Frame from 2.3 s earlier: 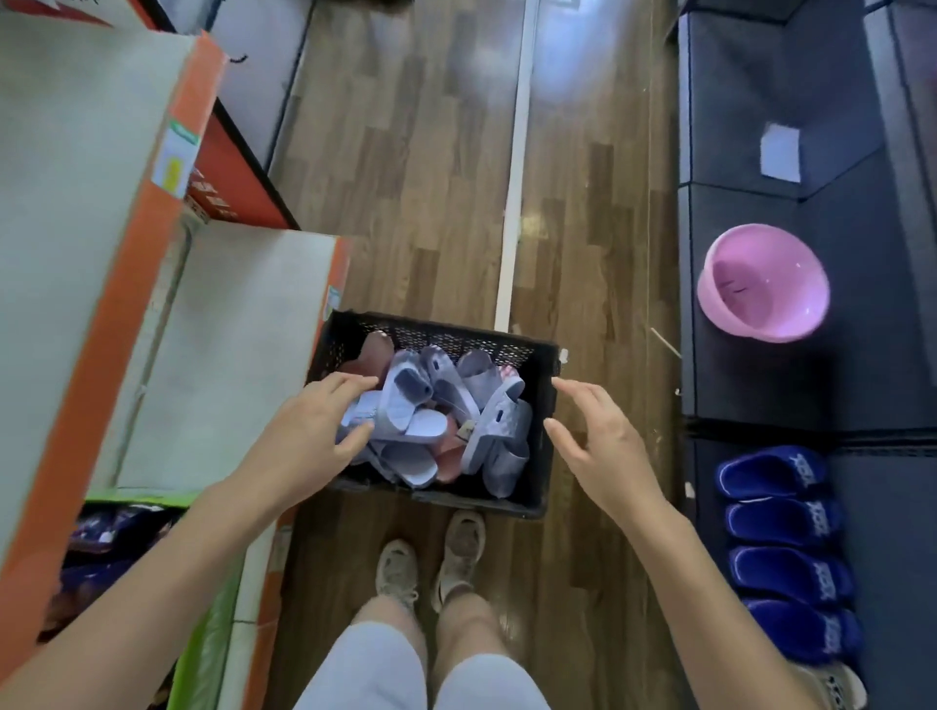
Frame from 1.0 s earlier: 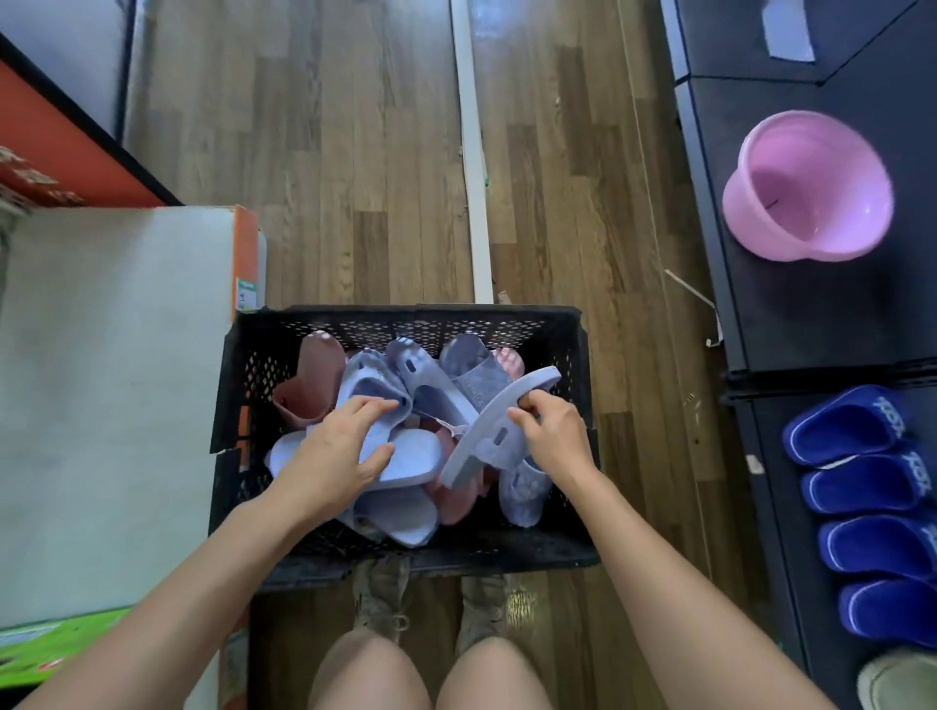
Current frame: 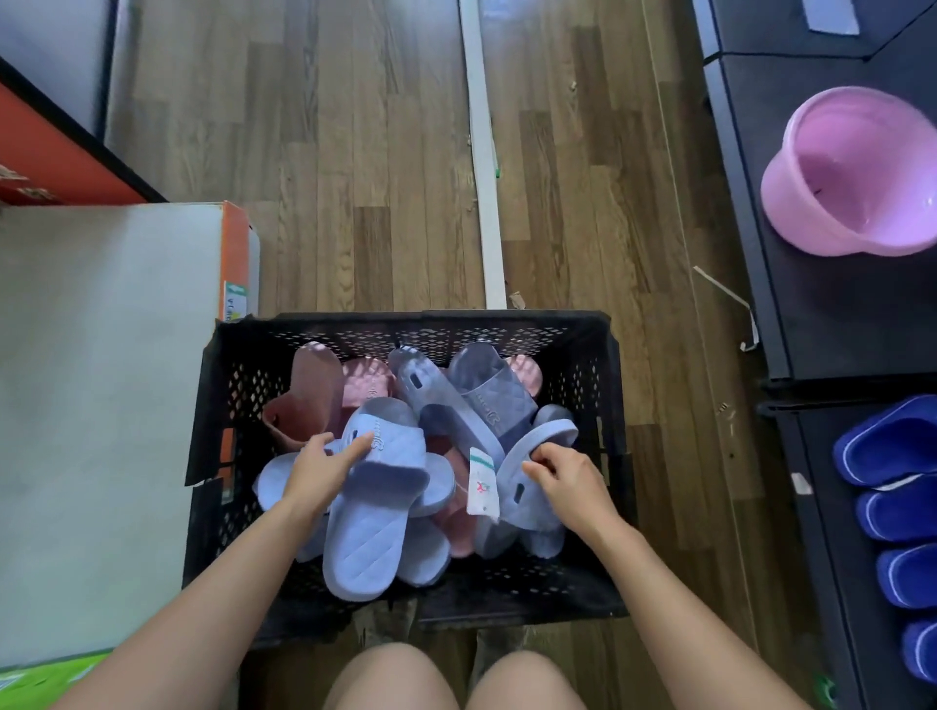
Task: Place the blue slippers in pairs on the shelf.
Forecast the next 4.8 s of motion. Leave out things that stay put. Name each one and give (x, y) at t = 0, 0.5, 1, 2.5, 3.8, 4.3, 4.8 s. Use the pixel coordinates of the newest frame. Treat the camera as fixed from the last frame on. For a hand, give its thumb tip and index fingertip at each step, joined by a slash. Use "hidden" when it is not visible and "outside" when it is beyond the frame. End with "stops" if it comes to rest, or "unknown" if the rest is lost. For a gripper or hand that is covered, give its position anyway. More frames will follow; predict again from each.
light blue quilted slipper with tag: (530, 474) (524, 465) (501, 494) hidden hidden hidden hidden
left hand: (369, 433)/(331, 431) (393, 455)/(377, 453) (381, 481)/(351, 445) unknown
right hand: (526, 458)/(529, 470) (518, 459)/(554, 424) (494, 487)/(525, 465) unknown

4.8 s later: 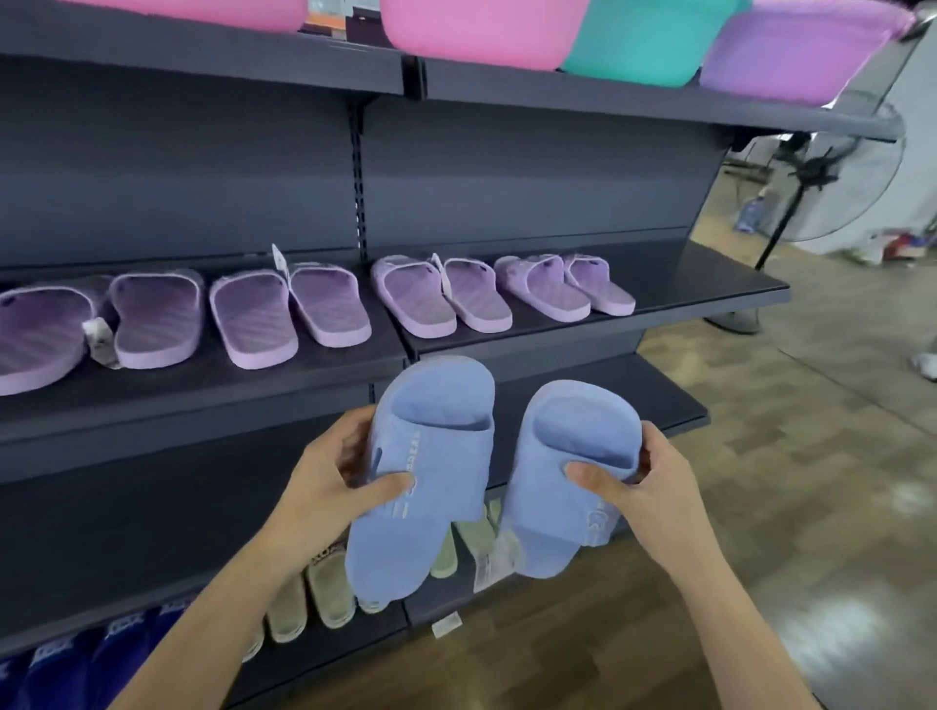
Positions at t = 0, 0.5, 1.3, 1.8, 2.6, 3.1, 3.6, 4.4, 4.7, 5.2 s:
light blue quilted slipper: (422, 476) (555, 404) (692, 318) (646, 275) (635, 284) (655, 273) (655, 273) hidden hidden hidden
light blue quilted slipper with tag: (568, 477) (661, 407) (765, 309) (701, 265) (667, 282) (683, 272) (683, 272) hidden hidden hidden
left hand: (413, 485)/(403, 413) (573, 398)/(545, 355) (717, 296)/(681, 274) (642, 239)/(644, 234) (634, 244)/(626, 227) (666, 262)/(663, 245) (701, 354)/(696, 323) outside/(440, 709) outside unknown
right hand: (564, 466)/(597, 427) (665, 392)/(680, 368) (777, 289)/(772, 281) (709, 224)/(708, 231) (672, 246)/(664, 241) (713, 265)/(706, 244) (777, 326)/(755, 301) (601, 526)/(546, 467) outside/(376, 686) outside

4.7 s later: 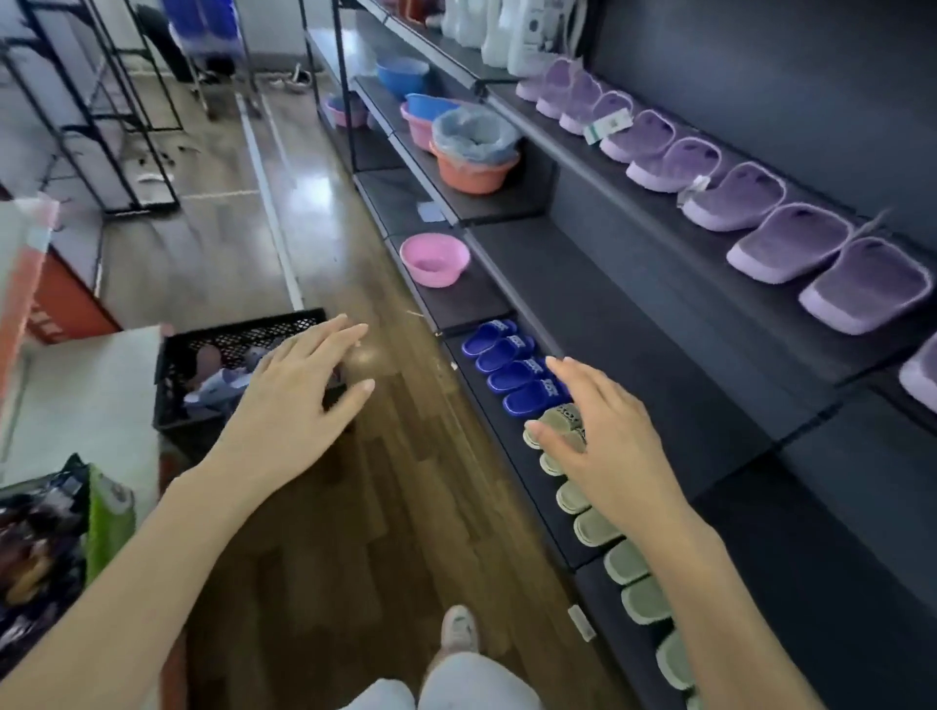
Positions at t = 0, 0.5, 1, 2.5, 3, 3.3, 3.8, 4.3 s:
light blue quilted slipper: (220, 391) (220, 391) (220, 391) (220, 391) (220, 391) (226, 386) (222, 367) (222, 363)
left hand: (373, 378)/(366, 332) (258, 270)/(239, 245) (170, 223)/(147, 193) (162, 320)/(156, 318) (224, 376)/(201, 378) (217, 383)/(197, 379) (212, 358)/(207, 346) (210, 348)/(190, 350)
right hand: (526, 414)/(543, 346) (372, 269)/(369, 220) (263, 211)/(252, 171) (222, 300)/(221, 290) (244, 356)/(246, 347) (249, 359)/(252, 351) (222, 359)/(228, 365) (225, 350)/(239, 364)

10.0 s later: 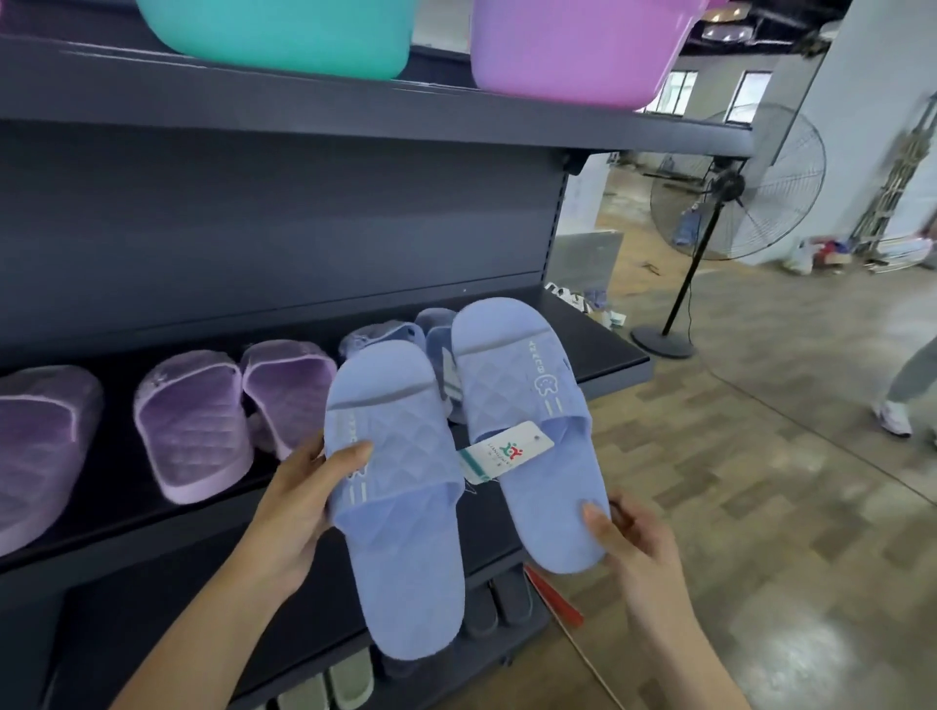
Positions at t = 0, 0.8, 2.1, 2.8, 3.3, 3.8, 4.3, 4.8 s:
light blue quilted slipper: (395, 495) (536, 321) (579, 324) (603, 349) hidden hidden hidden hidden
light blue quilted slipper with tag: (529, 432) (598, 282) (626, 298) (648, 331) hidden hidden hidden hidden
left hand: (378, 456)/(383, 420) (503, 274)/(495, 282) (535, 322)/(517, 303) (467, 553)/(425, 503) outside unknown
right hand: (570, 506)/(571, 502) (611, 326)/(610, 341) (615, 347)/(601, 332) (569, 492)/(527, 450) outside unknown

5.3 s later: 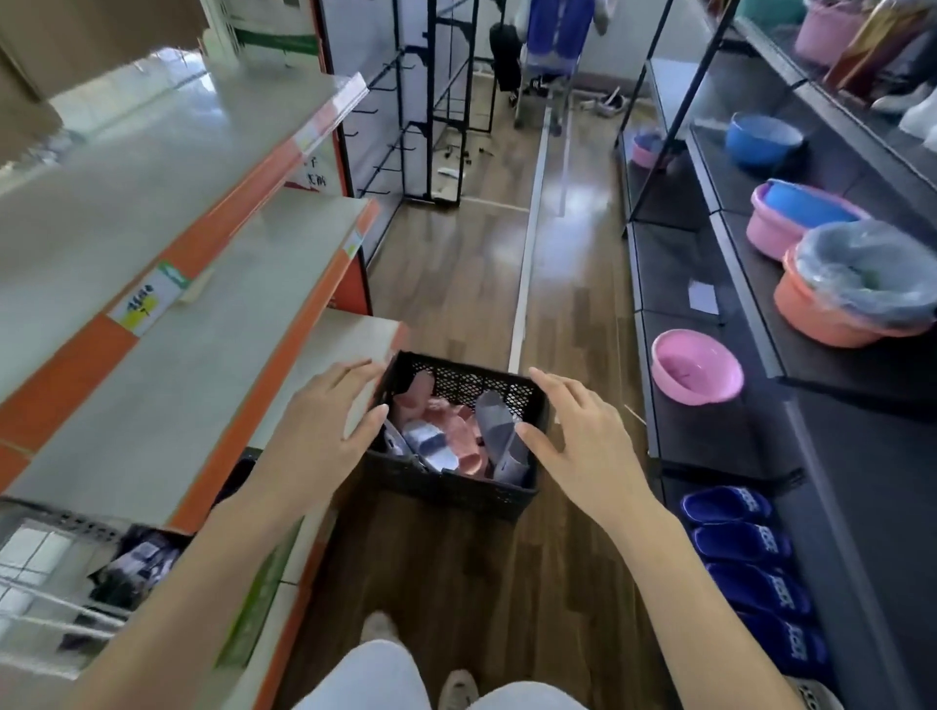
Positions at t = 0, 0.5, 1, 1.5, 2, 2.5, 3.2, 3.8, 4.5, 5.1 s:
light blue quilted slipper: (429, 445) (429, 445) (429, 445) (429, 445) (429, 444) (443, 433) (476, 427) (468, 420) (485, 432) (486, 424)
light blue quilted slipper: (395, 441) (395, 441) (395, 441) (395, 441) (395, 441) (405, 441) (409, 451) (428, 412) (436, 431) (432, 418)
left hand: (384, 401)/(385, 358) (390, 271)/(395, 251) (398, 326)/(403, 314) (409, 406)/(409, 402) (400, 429)/(399, 424) (394, 434)/(386, 420) (405, 437)/(392, 442) (435, 416)/(430, 419) (447, 424)/(435, 417) (439, 416)/(427, 412)
right hand: (516, 422)/(527, 368) (480, 307)/(498, 279) (470, 341)/(481, 323) (460, 406)/(467, 395) (424, 438)/(440, 440) (445, 428)/(455, 418) (479, 422)/(488, 417) (469, 419)/(481, 411) (484, 430)/(502, 426) (488, 423)/(504, 417)

